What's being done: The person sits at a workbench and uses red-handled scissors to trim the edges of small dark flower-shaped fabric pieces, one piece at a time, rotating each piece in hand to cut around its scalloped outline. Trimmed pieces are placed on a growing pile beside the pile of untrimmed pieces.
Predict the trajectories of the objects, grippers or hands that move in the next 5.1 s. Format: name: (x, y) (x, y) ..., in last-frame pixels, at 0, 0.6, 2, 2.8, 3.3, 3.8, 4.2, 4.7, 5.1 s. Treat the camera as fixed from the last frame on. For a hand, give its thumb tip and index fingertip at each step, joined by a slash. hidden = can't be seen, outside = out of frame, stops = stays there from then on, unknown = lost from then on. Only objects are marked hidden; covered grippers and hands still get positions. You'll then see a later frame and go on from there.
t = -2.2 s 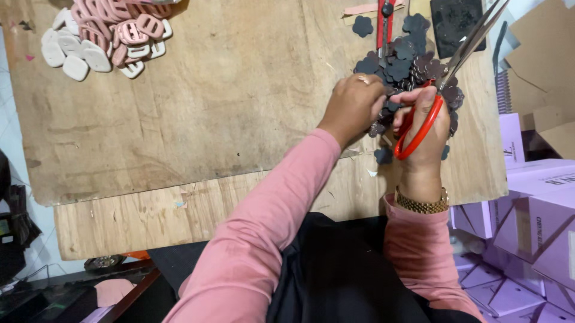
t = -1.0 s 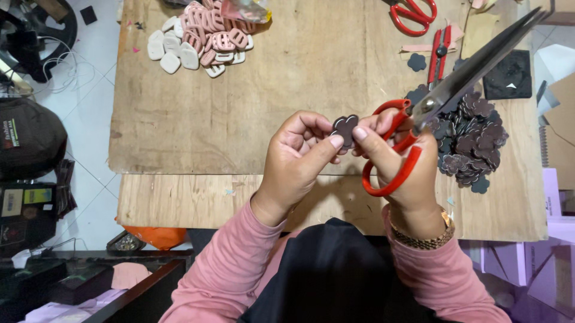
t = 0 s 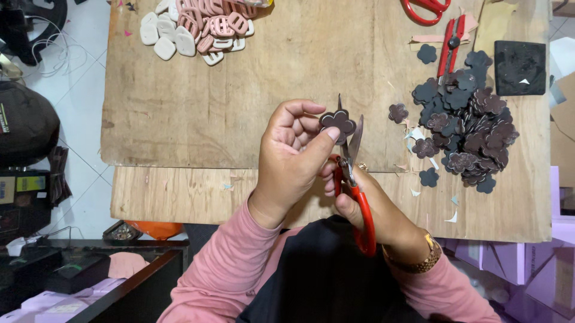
red-handled scissors: (348, 166) (351, 162) (349, 158) (376, 147) (364, 155) (351, 154) (352, 156) (351, 154) (348, 153)
dark brown flower-shaped fabric piece: (338, 126) (343, 128) (340, 123) (356, 132) (346, 122) (346, 120) (346, 121) (343, 120) (340, 118)
left hand: (332, 133)/(320, 111) (340, 135)/(322, 107) (336, 130)/(313, 104) (345, 146)/(347, 139) (341, 129)/(337, 122) (340, 125)/(332, 121) (340, 125)/(332, 122) (339, 124)/(330, 124) (337, 123)/(327, 123)
right hand: (341, 202)/(323, 171) (346, 195)/(328, 177) (352, 180)/(331, 178) (384, 174)/(339, 161) (365, 188)/(337, 159) (352, 183)/(329, 170) (354, 181)/(331, 171) (352, 180)/(332, 175) (347, 179)/(331, 176)

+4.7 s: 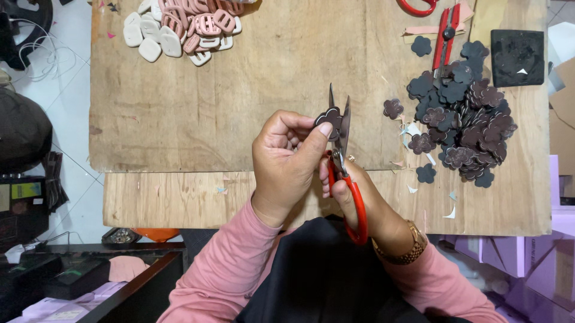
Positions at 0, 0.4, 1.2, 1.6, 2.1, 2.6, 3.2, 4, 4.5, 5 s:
dark brown flower-shaped fabric piece: (330, 124) (326, 122) (326, 131) (328, 139) (324, 137) (324, 138) (319, 133) (323, 139) (327, 142) (328, 141)
left hand: (325, 129)/(316, 128) (323, 127)/(313, 127) (326, 136)/(319, 128) (327, 140)/(323, 133) (326, 135)/(323, 133) (326, 138)/(324, 133) (319, 134)/(319, 130) (323, 139)/(320, 134) (326, 142)/(325, 140) (327, 141)/(327, 134)
right hand: (340, 187)/(322, 179) (335, 185)/(321, 180) (343, 189)/(322, 179) (345, 190)/(324, 182) (343, 189)/(320, 180) (346, 194)/(321, 182) (348, 191)/(314, 165) (344, 195)/(316, 178) (348, 198)/(320, 186) (343, 190)/(319, 177)

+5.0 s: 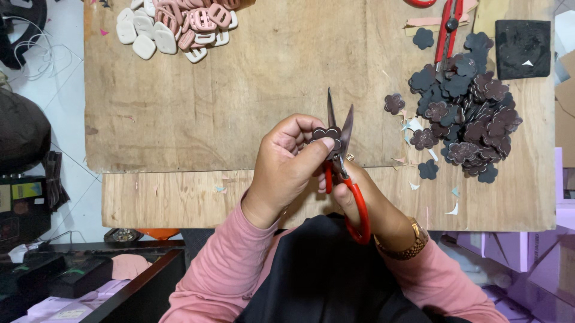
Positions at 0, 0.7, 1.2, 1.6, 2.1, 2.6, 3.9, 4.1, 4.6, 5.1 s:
dark brown flower-shaped fabric piece: (327, 140) (327, 136) (327, 132) (325, 129) (323, 130) (320, 129) (312, 130) (309, 129) (307, 126) (315, 122)
left hand: (327, 140)/(326, 133) (327, 133)/(326, 132) (327, 129)/(326, 131) (325, 126)/(324, 129) (325, 127)/(324, 126) (322, 127)/(322, 124) (311, 127)/(313, 123) (309, 126)/(311, 123) (307, 125)/(309, 122) (318, 125)/(320, 118)
right hand: (343, 192)/(319, 176) (341, 189)/(318, 174) (337, 180)/(319, 173) (340, 184)/(318, 173) (338, 179)/(322, 181) (337, 181)/(325, 182) (335, 182)/(330, 188) (332, 181)/(329, 186) (330, 178)/(329, 184) (333, 172)/(332, 181)

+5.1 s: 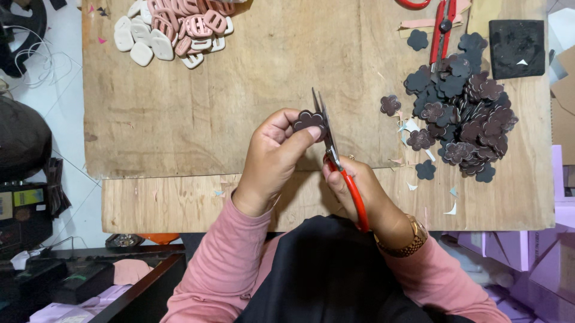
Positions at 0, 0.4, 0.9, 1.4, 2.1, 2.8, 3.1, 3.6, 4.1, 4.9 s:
right hand: (329, 175)/(328, 183) (330, 175)/(328, 185) (332, 179)/(324, 183) (332, 182)/(317, 177) (333, 180)/(321, 180) (331, 180)/(327, 185) (332, 181)/(327, 184) (332, 181)/(327, 186) (328, 180)/(328, 187) (335, 180)/(319, 177)

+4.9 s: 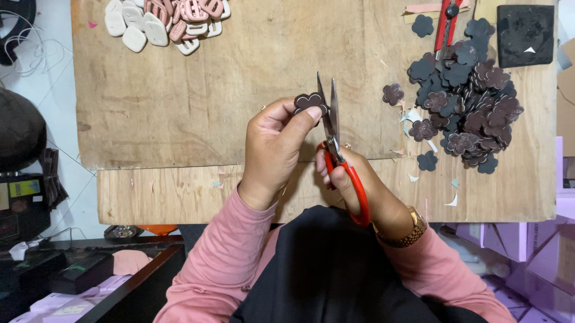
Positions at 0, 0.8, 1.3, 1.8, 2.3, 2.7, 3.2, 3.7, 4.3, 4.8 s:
dark brown flower-shaped fabric piece: (310, 107) (313, 107) (314, 108) (312, 109) (310, 111) (308, 112) (305, 114) (303, 116) (308, 111) (308, 113)
left hand: (313, 111)/(318, 106) (318, 109)/(321, 110) (319, 110)/(321, 116) (317, 110)/(320, 112) (315, 114)/(318, 114) (312, 117)/(313, 119) stops
right hand: (336, 171)/(320, 168) (330, 167)/(319, 163) (333, 166)/(318, 162) (335, 165)/(324, 167) (337, 168)/(327, 172) (336, 169)/(330, 175) (337, 172)/(331, 179) (332, 173)/(332, 179) (337, 172)/(330, 178) (341, 179)/(323, 176)

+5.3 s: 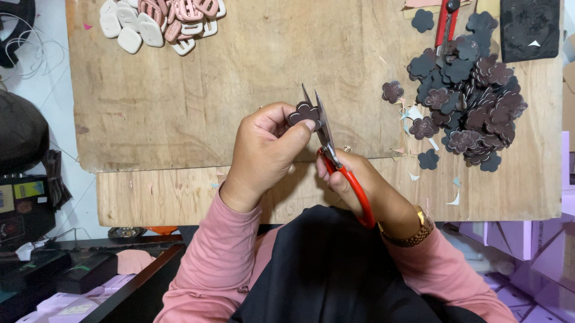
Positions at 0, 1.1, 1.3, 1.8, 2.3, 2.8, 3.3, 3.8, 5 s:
red-handled scissors: (329, 152) (329, 152) (330, 154) (332, 156) (336, 154) (339, 144) (340, 141) (336, 145) (322, 163)
dark brown flower-shaped fabric piece: (305, 117) (303, 119) (308, 123) (313, 130) (313, 125) (303, 116) (299, 108) (297, 105) (283, 98)
left hand: (307, 123)/(309, 128) (309, 123)/(308, 118) (308, 126)/(308, 120) (315, 131)/(314, 126) (313, 126)/(314, 119) (301, 119)/(305, 112) (270, 104)/(296, 96) (262, 104)/(293, 95) (278, 102)/(272, 96)
right hand: (333, 179)/(324, 177) (332, 178)/(327, 177) (334, 182)/(325, 177) (339, 187)/(321, 178) (353, 185)/(320, 178) (349, 163)/(321, 171) (348, 166)/(320, 167) (345, 171)/(317, 166) (327, 189)/(312, 183)

